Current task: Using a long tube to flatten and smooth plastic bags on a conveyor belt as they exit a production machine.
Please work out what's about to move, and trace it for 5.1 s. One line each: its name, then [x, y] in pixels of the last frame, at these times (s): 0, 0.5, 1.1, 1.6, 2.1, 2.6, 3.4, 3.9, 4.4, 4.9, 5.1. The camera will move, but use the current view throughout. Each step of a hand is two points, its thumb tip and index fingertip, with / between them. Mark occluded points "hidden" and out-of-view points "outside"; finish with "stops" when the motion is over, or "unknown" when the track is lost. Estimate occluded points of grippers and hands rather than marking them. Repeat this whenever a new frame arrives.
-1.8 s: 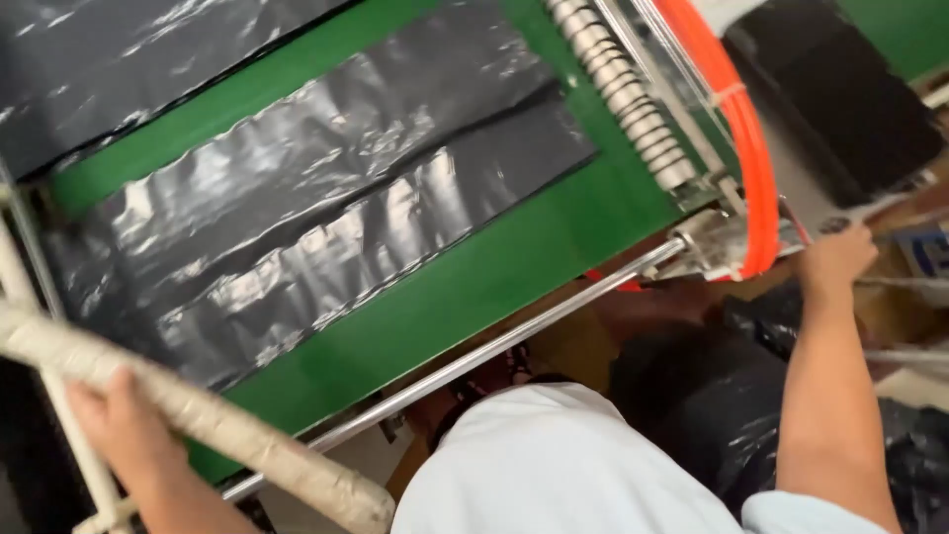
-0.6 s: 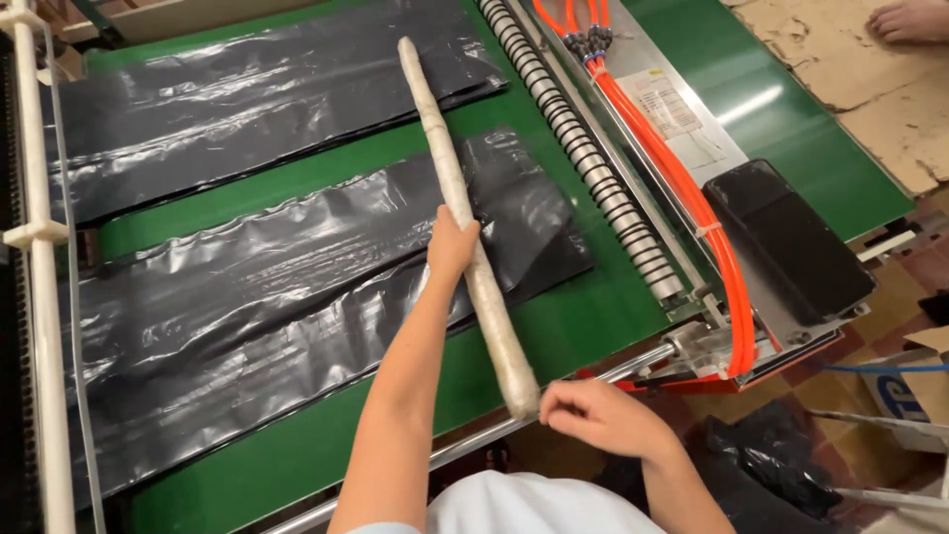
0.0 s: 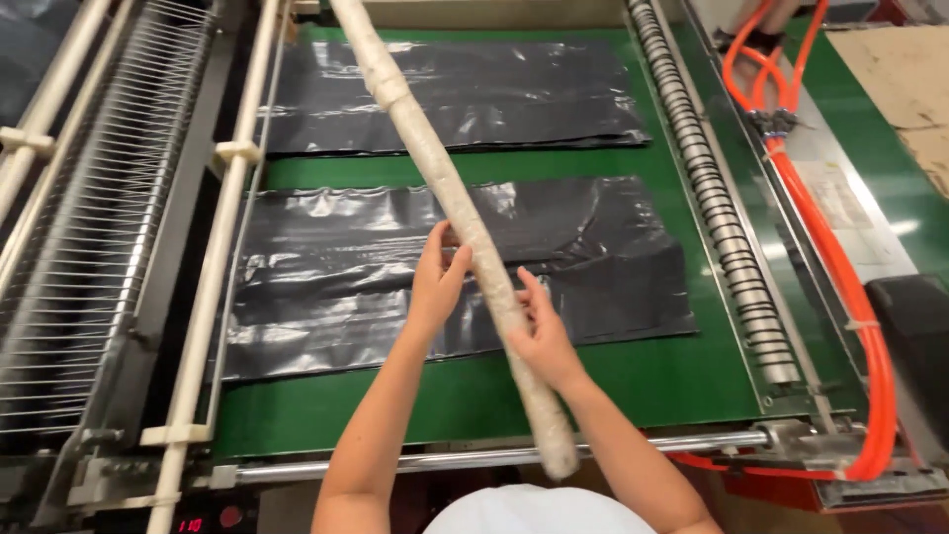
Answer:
long white tape-wrapped tube: [454, 200] [353, 211] [484, 190] [589, 230] [568, 191] [338, 181] [602, 220] [411, 148] [464, 201] [596, 211] [591, 216]
left hand: [468, 244]/[452, 222] [333, 250]/[335, 243] [401, 308]/[389, 280] [411, 332]/[403, 313] [356, 292]/[346, 282] [358, 283]/[344, 274] [403, 326]/[395, 305] [331, 269]/[321, 254] [380, 295]/[371, 274] [427, 353]/[426, 323] [426, 350]/[424, 333]
right hand: [512, 333]/[524, 271] [419, 352]/[413, 291] [509, 284]/[509, 242] [579, 301]/[601, 263] [563, 293]/[589, 249] [400, 303]/[394, 257] [587, 281]/[606, 246] [450, 317]/[444, 265] [487, 301]/[485, 254] [582, 304]/[598, 256] [584, 304]/[596, 261]

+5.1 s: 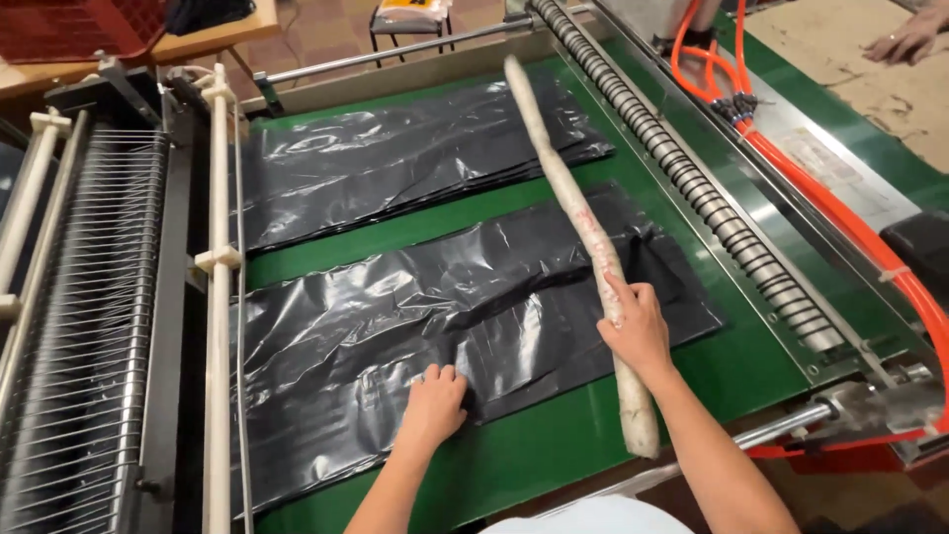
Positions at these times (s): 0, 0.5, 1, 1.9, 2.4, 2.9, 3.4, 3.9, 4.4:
long white tape-wrapped tube: [590, 234] [426, 211] [469, 247] [491, 214] [239, 357] [403, 288] [372, 290] [376, 292] [368, 292]
left hand: [458, 411]/[453, 393] [428, 380]/[422, 375] [412, 363]/[384, 336] [419, 351]/[398, 325] [333, 348]/[304, 328] [397, 356]/[381, 328] [413, 361]/[391, 323] [414, 363]/[394, 323] [346, 348]/[329, 321]
right hand: [608, 322]/[607, 276] [503, 349]/[489, 300] [510, 321]/[513, 291] [546, 320]/[538, 267] [398, 440]/[354, 392] [478, 388]/[461, 338] [467, 397]/[456, 349] [468, 382]/[457, 342] [452, 384]/[433, 343]

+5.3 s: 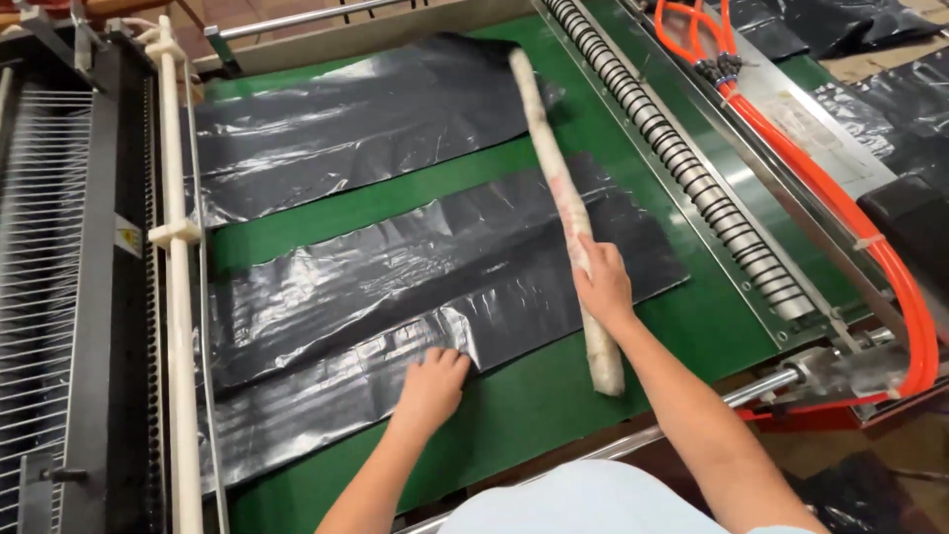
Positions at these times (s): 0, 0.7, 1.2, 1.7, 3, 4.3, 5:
long white tape-wrapped tube: [569, 205] [558, 205] [544, 200] [282, 241] [392, 190] [524, 202] [307, 283]
left hand: [453, 396]/[460, 365] [456, 379]/[462, 375] [489, 368]/[488, 368] [498, 428]/[488, 425] [317, 346]/[314, 314] [394, 353]/[378, 321] [300, 328]/[278, 309]
right hand: [580, 271]/[580, 238] [573, 270]/[586, 234] [559, 271]/[571, 225] [392, 340]/[364, 303] [453, 307]/[459, 276] [535, 277]/[537, 234] [402, 370]/[368, 328]

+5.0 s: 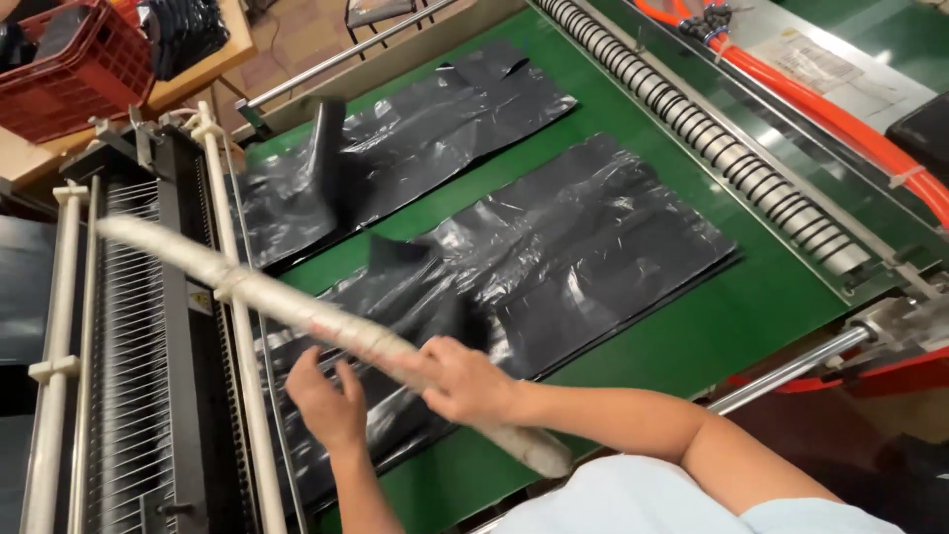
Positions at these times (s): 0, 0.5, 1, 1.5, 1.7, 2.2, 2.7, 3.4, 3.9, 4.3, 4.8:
long white tape-wrapped tube: [329, 323] [560, 197] [487, 202] [263, 367] [303, 326] [586, 169] [545, 231] [351, 293] [587, 190] [566, 193] [277, 355]
left hand: [338, 362]/[316, 348] [431, 371]/[408, 345] [402, 352]/[376, 332] [304, 374]/[283, 379] [333, 360]/[309, 354] [446, 372]/[425, 347] [464, 386]/[453, 365] [353, 368]/[335, 363] [472, 382]/[454, 350] [459, 377]/[443, 348] [319, 370]/[302, 368]
right hand: [429, 390]/[390, 355] [576, 254]/[571, 220] [534, 297]/[525, 257] [411, 430]/[373, 406] [429, 397]/[399, 366] [599, 225]/[592, 195] [582, 285]/[566, 256] [428, 360]/[408, 331] [598, 252]/[595, 220] [583, 251]/[578, 217] [425, 418]/[392, 389]

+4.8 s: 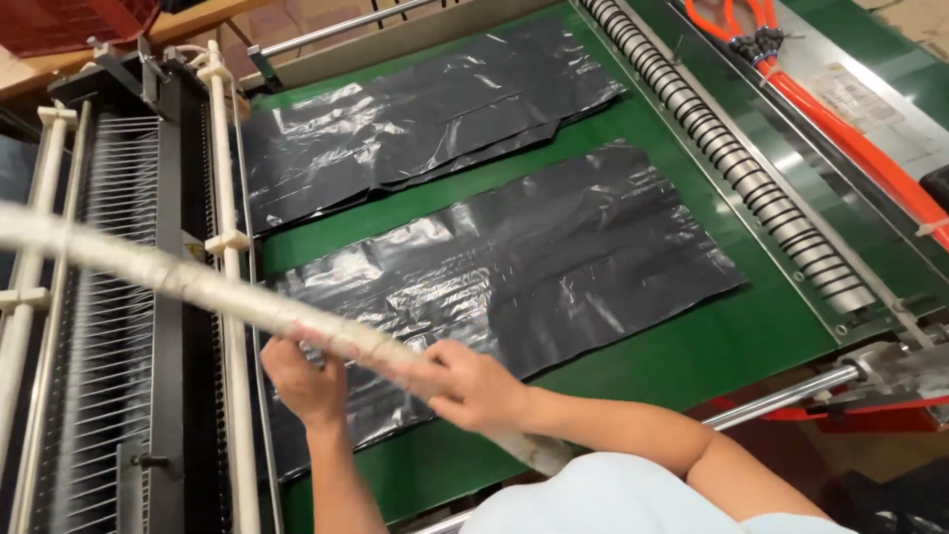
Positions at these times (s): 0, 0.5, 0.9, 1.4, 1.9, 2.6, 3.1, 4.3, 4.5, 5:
long white tape-wrapped tube: [285, 317] [553, 207] [586, 182] [494, 215] [366, 269] [577, 193] [408, 215] [594, 182] [559, 209] [428, 218]
left hand: [318, 339]/[301, 334] [425, 348]/[407, 322] [467, 373]/[457, 349] [420, 335]/[411, 314] [369, 332]/[351, 316] [457, 378]/[449, 348] [382, 334]/[362, 305] [460, 373]/[449, 344] [463, 374]/[454, 356] [362, 327]/[348, 306]
right hand: [427, 401]/[398, 369] [560, 237]/[573, 248] [596, 256]/[595, 221] [531, 299]/[521, 260] [478, 364]/[457, 334] [581, 264]/[591, 224] [513, 335]/[503, 306] [602, 248]/[600, 211] [582, 270]/[579, 236] [514, 320]/[498, 293]

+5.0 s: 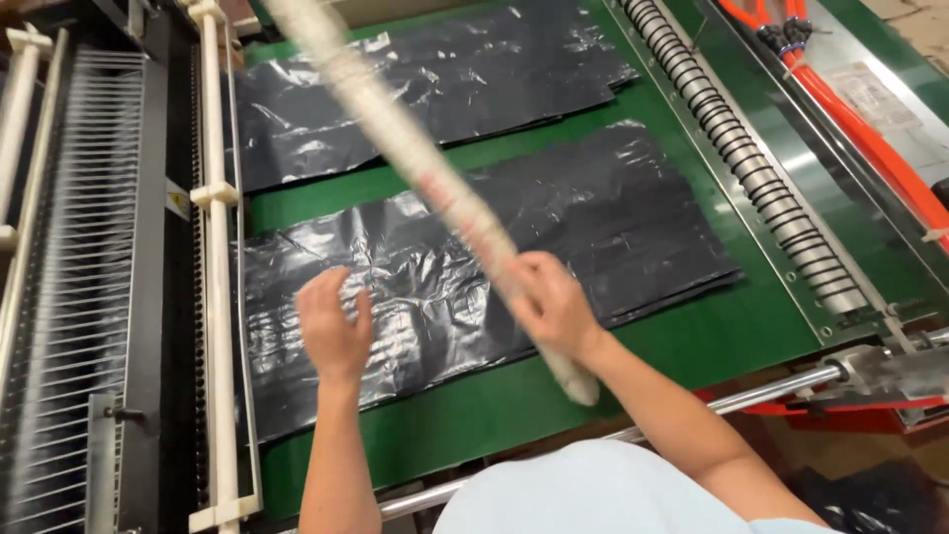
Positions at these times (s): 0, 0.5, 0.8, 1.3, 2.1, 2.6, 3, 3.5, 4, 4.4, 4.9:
long white tape-wrapped tube: [437, 184] [496, 200] [587, 168] [530, 178] [397, 251] [391, 288] [413, 265] [461, 217] [329, 276] [451, 220] [601, 180]
left hand: [359, 292]/[347, 269] [403, 320]/[382, 289] [423, 336]/[407, 305] [408, 302]/[395, 275] [369, 300]/[360, 286] [379, 315]/[382, 300] [381, 313]/[373, 290] [317, 303]/[306, 291] [319, 299]/[298, 282] [396, 310]/[376, 281] [453, 359]/[446, 323]
right hand: [516, 296]/[503, 267] [535, 269]/[539, 256] [589, 242]/[597, 205] [553, 260]/[551, 219] [498, 332]/[474, 297] [479, 358]/[457, 310] [485, 343]/[472, 304] [510, 313]/[505, 266] [464, 371]/[442, 333] [495, 300]/[489, 266] [587, 235]/[601, 202]

